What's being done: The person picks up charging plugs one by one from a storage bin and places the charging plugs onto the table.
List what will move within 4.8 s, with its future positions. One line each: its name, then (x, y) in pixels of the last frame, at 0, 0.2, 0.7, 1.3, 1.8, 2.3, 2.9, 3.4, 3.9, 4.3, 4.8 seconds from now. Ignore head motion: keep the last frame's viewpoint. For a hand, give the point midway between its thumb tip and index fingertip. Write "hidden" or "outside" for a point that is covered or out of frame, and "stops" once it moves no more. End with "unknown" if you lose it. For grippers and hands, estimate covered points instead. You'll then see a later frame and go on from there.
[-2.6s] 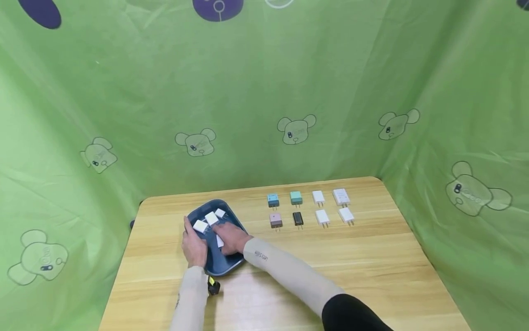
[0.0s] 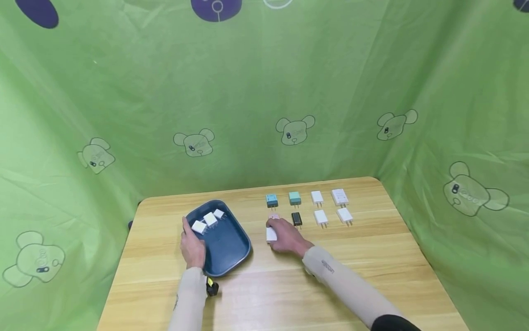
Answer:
large white charging plug: (271, 234) (273, 236) (274, 240) (276, 244) stops
right hand: (282, 235) (283, 236) (284, 240) (287, 244) (286, 245) (286, 244) (285, 243) (286, 243) (287, 236) (283, 225) (267, 213)

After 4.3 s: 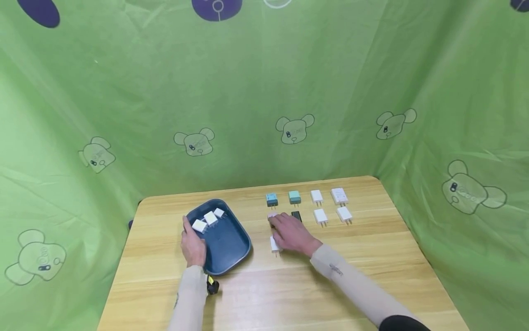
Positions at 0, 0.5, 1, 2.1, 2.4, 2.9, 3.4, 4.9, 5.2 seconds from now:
small white charging plug: (219, 212) (219, 212) (219, 212) hidden hidden hidden (216, 212) (209, 222) (213, 222)
right hand: (283, 224) (267, 212) (247, 207) (230, 214) (230, 215) (230, 217) (230, 218) (224, 220) (225, 221)

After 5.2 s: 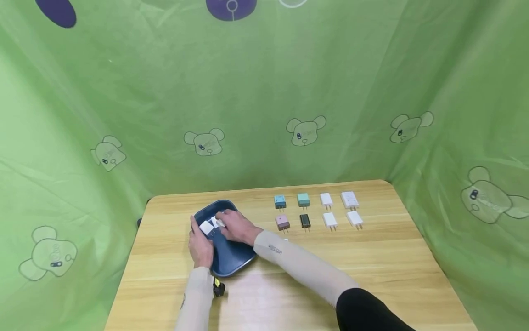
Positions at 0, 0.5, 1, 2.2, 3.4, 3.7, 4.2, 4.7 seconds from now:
small white charging plug: (221, 222) (228, 223) (245, 222) (302, 225) (309, 240) stops
right hand: (233, 222) (239, 223) (256, 221) (311, 223) (319, 237) (318, 238) (319, 230) (297, 212)

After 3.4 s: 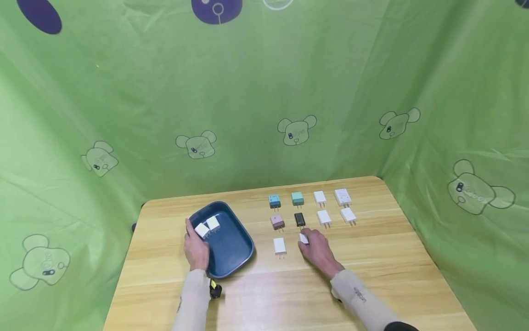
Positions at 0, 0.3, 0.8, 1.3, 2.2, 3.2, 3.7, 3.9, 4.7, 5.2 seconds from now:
right hand: (313, 235) (312, 235) (313, 228) (291, 211) (245, 207) (227, 218) (228, 220) (228, 222) (229, 231) (230, 231)

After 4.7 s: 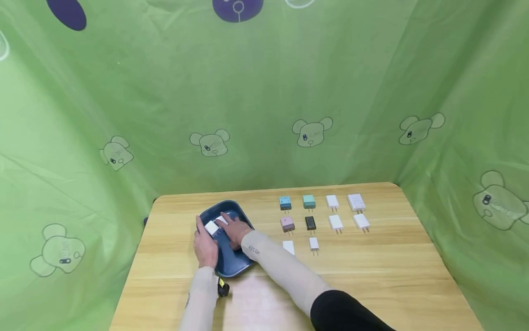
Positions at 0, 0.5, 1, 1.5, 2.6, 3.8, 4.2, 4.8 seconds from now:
medium white charging plug: (222, 220) (221, 222) (224, 234) hidden (229, 226) (223, 227) (223, 225) (229, 223)

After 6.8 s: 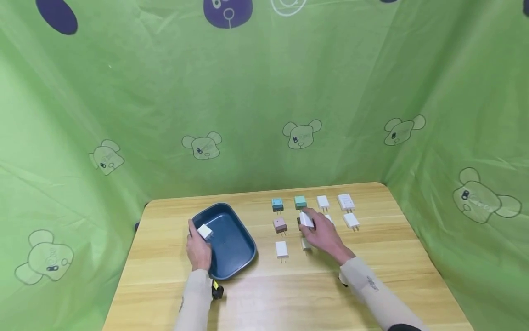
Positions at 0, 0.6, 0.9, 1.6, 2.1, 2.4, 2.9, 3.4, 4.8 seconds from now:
medium white charging plug: (307, 220) (328, 231) (331, 235) (331, 242) stops
right hand: (314, 216) (337, 227) (340, 231) (339, 240) (340, 242) (339, 241) (340, 237) (320, 218) (233, 221)

